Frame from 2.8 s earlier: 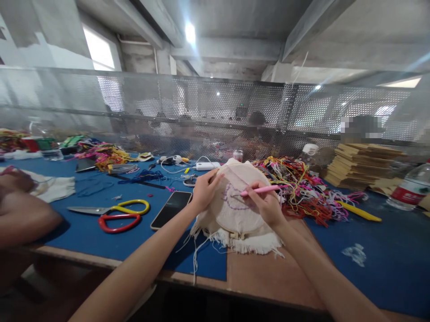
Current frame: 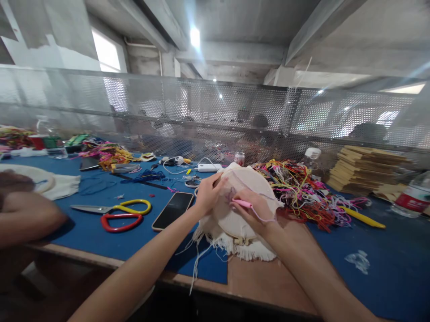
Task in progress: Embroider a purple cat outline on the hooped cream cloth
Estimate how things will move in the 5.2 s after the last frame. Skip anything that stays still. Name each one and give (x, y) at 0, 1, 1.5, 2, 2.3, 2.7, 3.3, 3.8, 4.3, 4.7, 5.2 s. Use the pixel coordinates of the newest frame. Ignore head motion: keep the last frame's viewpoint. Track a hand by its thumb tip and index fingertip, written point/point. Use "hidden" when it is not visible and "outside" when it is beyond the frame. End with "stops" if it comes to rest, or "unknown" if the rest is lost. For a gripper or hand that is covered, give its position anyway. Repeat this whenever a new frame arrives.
pink punch needle: (243, 204) (253, 196) (264, 186) (265, 188) (246, 201) (264, 187) (255, 195) (265, 188) (257, 194) (265, 188) (268, 187)
right hand: (233, 204)/(234, 205) (243, 197)/(244, 201) (254, 188)/(253, 191) (255, 188)/(254, 192) (240, 200)/(243, 204) (253, 189)/(252, 193) (245, 197)/(246, 201) (254, 190)/(253, 193) (244, 196)/(245, 202) (255, 190)/(253, 193) (257, 190)/(257, 192)

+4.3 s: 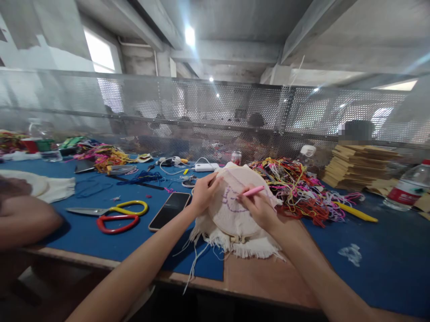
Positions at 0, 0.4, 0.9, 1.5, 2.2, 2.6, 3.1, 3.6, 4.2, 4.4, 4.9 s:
pink punch needle: (251, 192) (260, 186) (262, 186) (255, 190) (255, 191) (258, 192) (247, 197) (251, 196) (256, 191) (254, 191) (241, 199)
right hand: (239, 195)/(240, 201) (250, 188)/(248, 191) (251, 189)/(251, 190) (242, 194)/(243, 195) (241, 194)/(240, 197) (244, 194)/(242, 197) (236, 201)/(236, 203) (238, 199)/(237, 202) (243, 195)/(244, 197) (241, 196)/(242, 199) (233, 203)/(236, 206)

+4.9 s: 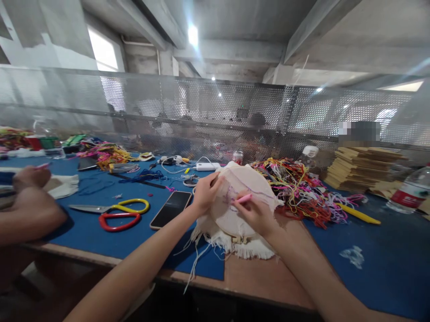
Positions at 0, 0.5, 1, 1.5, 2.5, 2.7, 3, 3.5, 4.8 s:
pink punch needle: (243, 199) (255, 191) (254, 192) (247, 194) (250, 194) (243, 198) (255, 187) (261, 185) (262, 184)
right hand: (234, 202)/(237, 206) (243, 195)/(242, 198) (242, 196)/(242, 199) (236, 199)/(238, 201) (238, 198)/(240, 201) (234, 200)/(234, 201) (241, 192)/(240, 196) (250, 189)/(246, 192) (249, 191)/(248, 193)

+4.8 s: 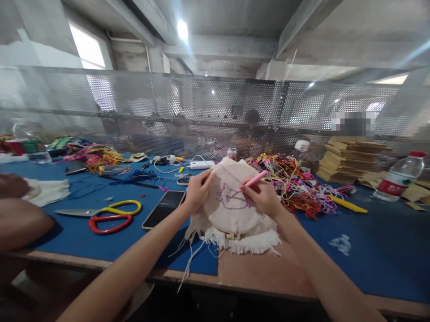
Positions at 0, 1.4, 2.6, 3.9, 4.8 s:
embroidery hoop with cream cloth: (234, 199) (228, 228) stops
pink punch needle: (254, 180) (233, 191) (234, 193) (229, 191) (223, 187)
scissors with red and yellow handles: (103, 215) (103, 215) hidden (299, 223) (275, 230)
left hand: (215, 174)/(219, 170) (235, 196)/(238, 193) (236, 201)/(237, 195) (235, 197)/(232, 187) (228, 187)/(226, 182)
right hand: (241, 187)/(240, 189) (230, 204)/(225, 205) unknown

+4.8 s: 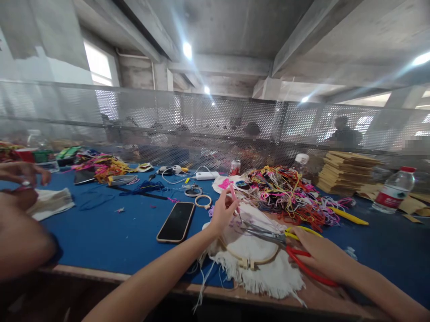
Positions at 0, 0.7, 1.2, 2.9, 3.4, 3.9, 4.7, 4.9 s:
embroidery hoop with cream cloth: (251, 240) (251, 240) (251, 240) (251, 240) (251, 240) (251, 240) (251, 231) (246, 206)
pink punch needle: (234, 199) (234, 199) (233, 198) (238, 203) (242, 201) (246, 198) (285, 187) (308, 184)
scissors with red and yellow handles: (286, 241) (274, 235) (274, 234) hidden (136, 228) stops
left hand: (240, 199)/(237, 194) (240, 199)/(236, 196) (238, 199)/(234, 197) (245, 207)/(241, 205) unknown
right hand: (294, 252)/(286, 232) (279, 243)/(272, 226) (280, 243)/(274, 228) unknown

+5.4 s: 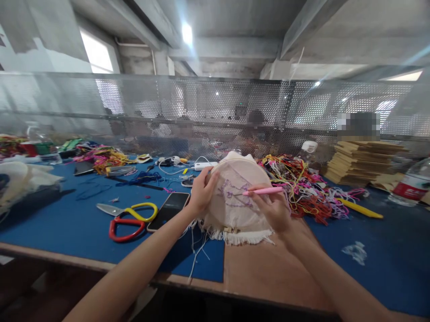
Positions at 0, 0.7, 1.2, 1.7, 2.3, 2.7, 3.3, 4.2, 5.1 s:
pink punch needle: (264, 191) (266, 187) (264, 191) (260, 192) (255, 200) (247, 198) (259, 193) (250, 196) (249, 200)
right hand: (251, 193)/(250, 193) (253, 191)/(251, 191) (251, 193)/(247, 193) (250, 195)/(246, 192) (259, 211)/(238, 207) (240, 197)/(235, 197) (248, 195)/(246, 195) (244, 197)/(240, 195) (243, 200)/(241, 199)

